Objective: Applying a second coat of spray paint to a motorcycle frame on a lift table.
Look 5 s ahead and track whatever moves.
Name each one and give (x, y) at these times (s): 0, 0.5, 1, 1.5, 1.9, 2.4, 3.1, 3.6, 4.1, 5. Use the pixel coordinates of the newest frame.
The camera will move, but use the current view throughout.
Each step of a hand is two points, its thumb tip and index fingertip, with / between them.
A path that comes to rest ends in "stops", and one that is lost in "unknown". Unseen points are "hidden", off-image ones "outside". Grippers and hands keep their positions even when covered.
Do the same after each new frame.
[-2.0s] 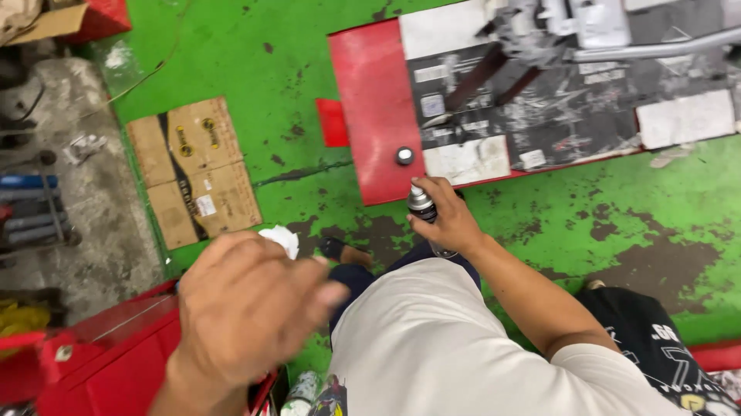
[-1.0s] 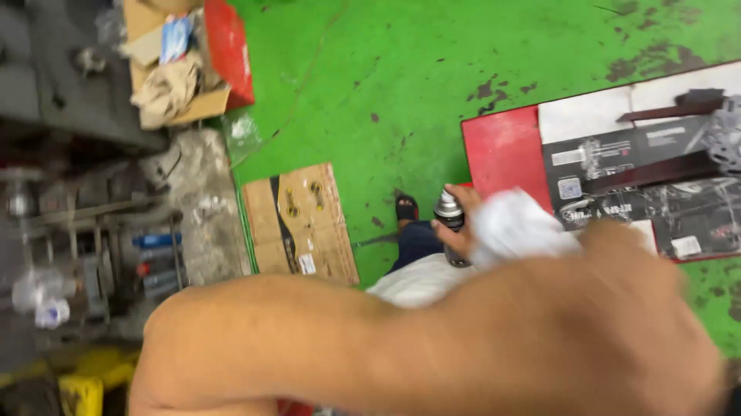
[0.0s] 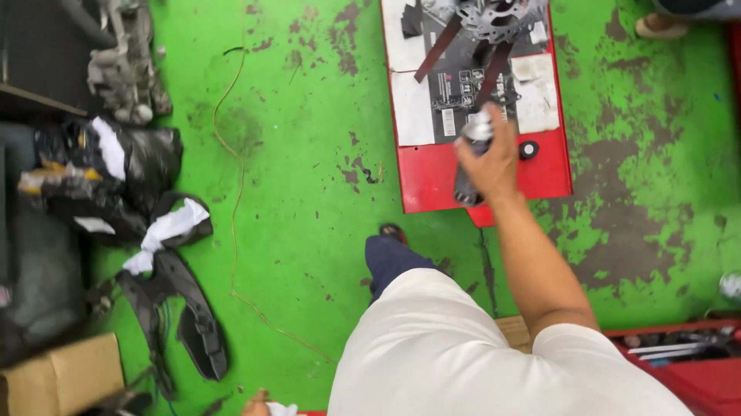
black spray paint can: (472, 162) (479, 59) (444, 42) (396, 14) outside (366, 1) outside outside outside outside
white cloth rag: (281, 409) (231, 289) (165, 214) (135, 145) (143, 77) outside outside outside outside outside
left hand: (249, 377)/(259, 387) (237, 260)/(240, 275) (180, 186)/(181, 199) (155, 120)/(153, 132) (164, 59)/(157, 73) outside/(169, 3) outside outside outside outside
right hand: (465, 139)/(491, 108) (476, 39)/(506, 6) (450, 20)/outside outside outside outside outside outside outside outside

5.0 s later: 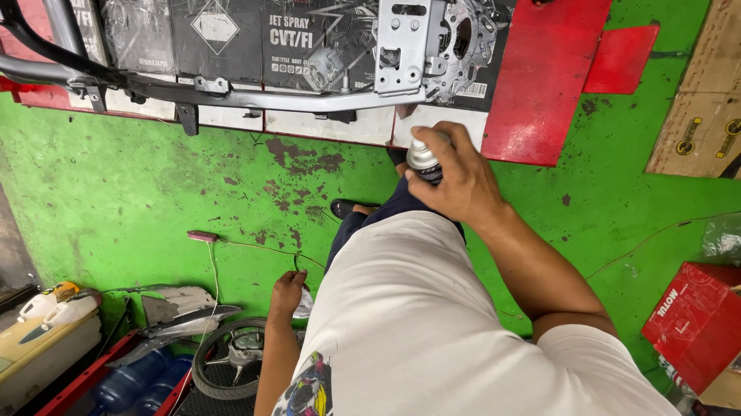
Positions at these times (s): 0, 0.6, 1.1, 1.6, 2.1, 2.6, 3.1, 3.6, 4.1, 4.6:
black spray paint can: (426, 163) (462, 151) (445, 164) (473, 142) (466, 125) (449, 139) (475, 140) (480, 157) (444, 239) (408, 272)
white cloth rag: (302, 303) (303, 305) (307, 306) (310, 310) (312, 308) (310, 308) (309, 308) (307, 304) (288, 308) (265, 331)
left hand: (307, 274)/(307, 278) (308, 276)/(308, 280) (311, 276)/(311, 280) (310, 279)/(314, 284) (310, 278)/(315, 285) (311, 278)/(314, 284) (308, 277)/(312, 282) (307, 273)/(311, 282) (296, 283)/(295, 284) (268, 307)/(273, 312)
right hand: (411, 169)/(417, 129) (443, 148)/(459, 100) (426, 167)/(433, 123) (451, 129)/(476, 80) (443, 111)/(466, 60) (428, 130)/(448, 76) (451, 125)/(480, 74) (458, 141)/(495, 90) (429, 217)/(462, 189) (406, 246)/(429, 243)

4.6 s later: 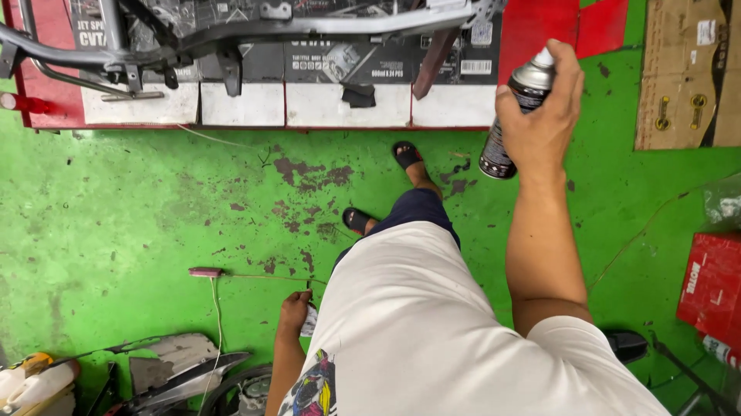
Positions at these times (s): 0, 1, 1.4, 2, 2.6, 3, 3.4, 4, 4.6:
black spray paint can: (515, 116) (464, 129) (382, 130) (431, 117) (348, 130) (348, 129) (262, 121) (286, 116) (282, 115)
white cloth rag: (308, 321) (303, 353) (315, 352) (308, 357) (249, 393) (212, 376) (194, 341) (141, 313) (125, 324)
left hand: (309, 293)/(314, 300) (304, 320)/(306, 328) (313, 317)/(315, 328) (307, 323)/(310, 333) (248, 360)/(251, 366) (208, 345)/(213, 349) (192, 310)/(200, 319) (143, 283)/(152, 287) (133, 293)/(140, 299)
right hand: (507, 92)/(549, 49) (452, 107)/(486, 80) (366, 138)/(376, 108) (416, 103)/(444, 72) (339, 109)/(359, 81) (343, 104)/(363, 80) (251, 116)/(252, 84) (282, 93)/(290, 64) (278, 87)/(295, 58)

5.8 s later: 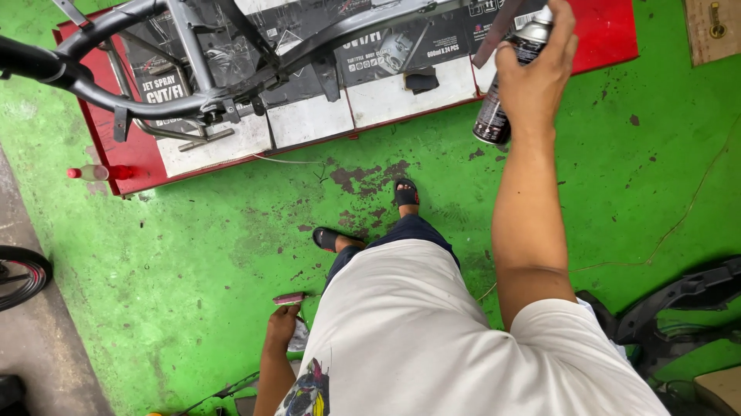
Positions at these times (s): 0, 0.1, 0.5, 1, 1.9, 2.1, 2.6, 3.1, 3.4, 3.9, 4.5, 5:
black spray paint can: (512, 79) (504, 80) (389, 108) (353, 116) (314, 125) (277, 148) (356, 125) (346, 139) (295, 174) (394, 137) (334, 174) (457, 112)
white cloth rag: (298, 335) (297, 335) (302, 331) (306, 354) (247, 361) (240, 360) (236, 378) (229, 372) (228, 375) (236, 375) (286, 357) (316, 367)
left hand: (296, 305)/(298, 310) (295, 302)/(298, 308) (300, 300)/(303, 304) (302, 321)/(305, 327) (243, 329)/(249, 335) (237, 329)/(243, 334) (235, 347)/(241, 351) (228, 339)/(235, 343) (229, 343)/(235, 347) (239, 342)/(245, 347) (291, 323)/(291, 327) (312, 333)/(317, 340)
right hand: (509, 52)/(550, 6) (501, 54)/(542, 7) (377, 103)/(382, 59) (335, 107)/(335, 66) (304, 110)/(307, 74) (268, 140)/(260, 109) (352, 94)/(385, 75) (339, 116)/(360, 99) (286, 171)/(286, 144) (395, 111)/(430, 107) (326, 181)/(320, 156) (454, 84)/(493, 64)

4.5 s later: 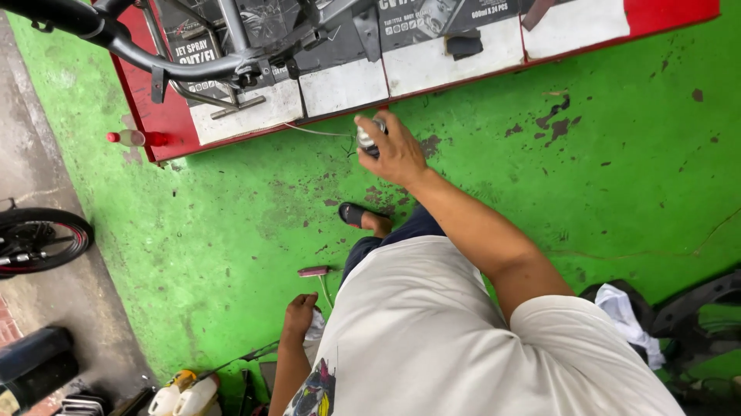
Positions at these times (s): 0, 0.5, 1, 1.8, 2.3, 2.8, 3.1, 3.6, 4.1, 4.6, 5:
black spray paint can: (372, 139) (511, 71) (446, 86) (545, 67) (433, 104) (355, 72) (328, 40) (356, 93) (353, 30) (367, 78) outside
white cloth rag: (314, 327) (343, 338) (356, 335) (365, 335) (365, 347) (339, 339) (335, 343) (337, 341) (331, 343) (319, 340) (375, 316)
left hand: (319, 294)/(318, 298) (340, 305)/(344, 312) (353, 302)/(356, 310) (360, 302)/(361, 311) (356, 315)/(361, 323) (329, 311)/(335, 318) (325, 314)/(331, 321) (327, 314)/(334, 320) (320, 314)/(327, 320) (309, 314)/(312, 317) (355, 288)/(362, 293)
right hand: (362, 147)/(359, 118) (510, 39)/(560, 12) (430, 89)/(444, 53) (534, 46)/(580, 4) (410, 101)/(412, 49) (331, 61)/(320, 10) (303, 20)/outside (335, 87)/(323, 41) (322, 6)/outside (345, 67)/(339, 18) outside

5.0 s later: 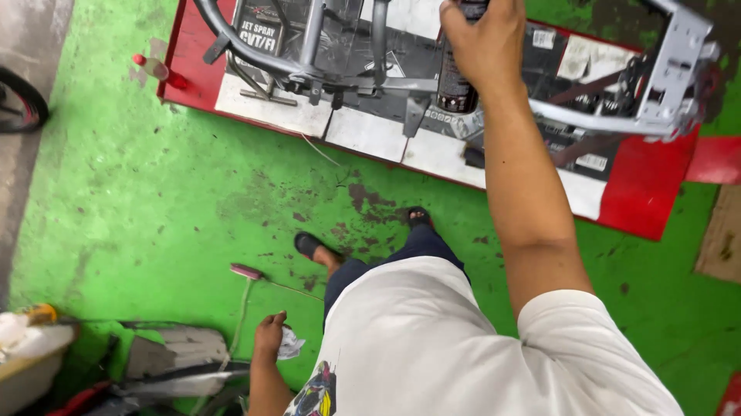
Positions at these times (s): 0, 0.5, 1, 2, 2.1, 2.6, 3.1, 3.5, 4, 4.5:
black spray paint can: (462, 53) (481, 38) (507, 39) (556, 42) (527, 44) (612, 52) (665, 61) (678, 72) (712, 92) (708, 92)
white cloth rag: (289, 344) (368, 363) (390, 368) (352, 348) (351, 345) (360, 351) (359, 329) (357, 324) (353, 312) (357, 319)
left hand: (284, 310)/(288, 317) (356, 332)/(361, 339) (380, 333)/(382, 341) (349, 314)/(346, 322) (347, 311)/(345, 319) (356, 318)/(358, 326) (356, 298)/(356, 305) (356, 293)/(356, 302) (356, 280)/(349, 285) (362, 287)/(357, 294)
right hand: (441, 14)/outside (448, 27)/(457, 3) unknown

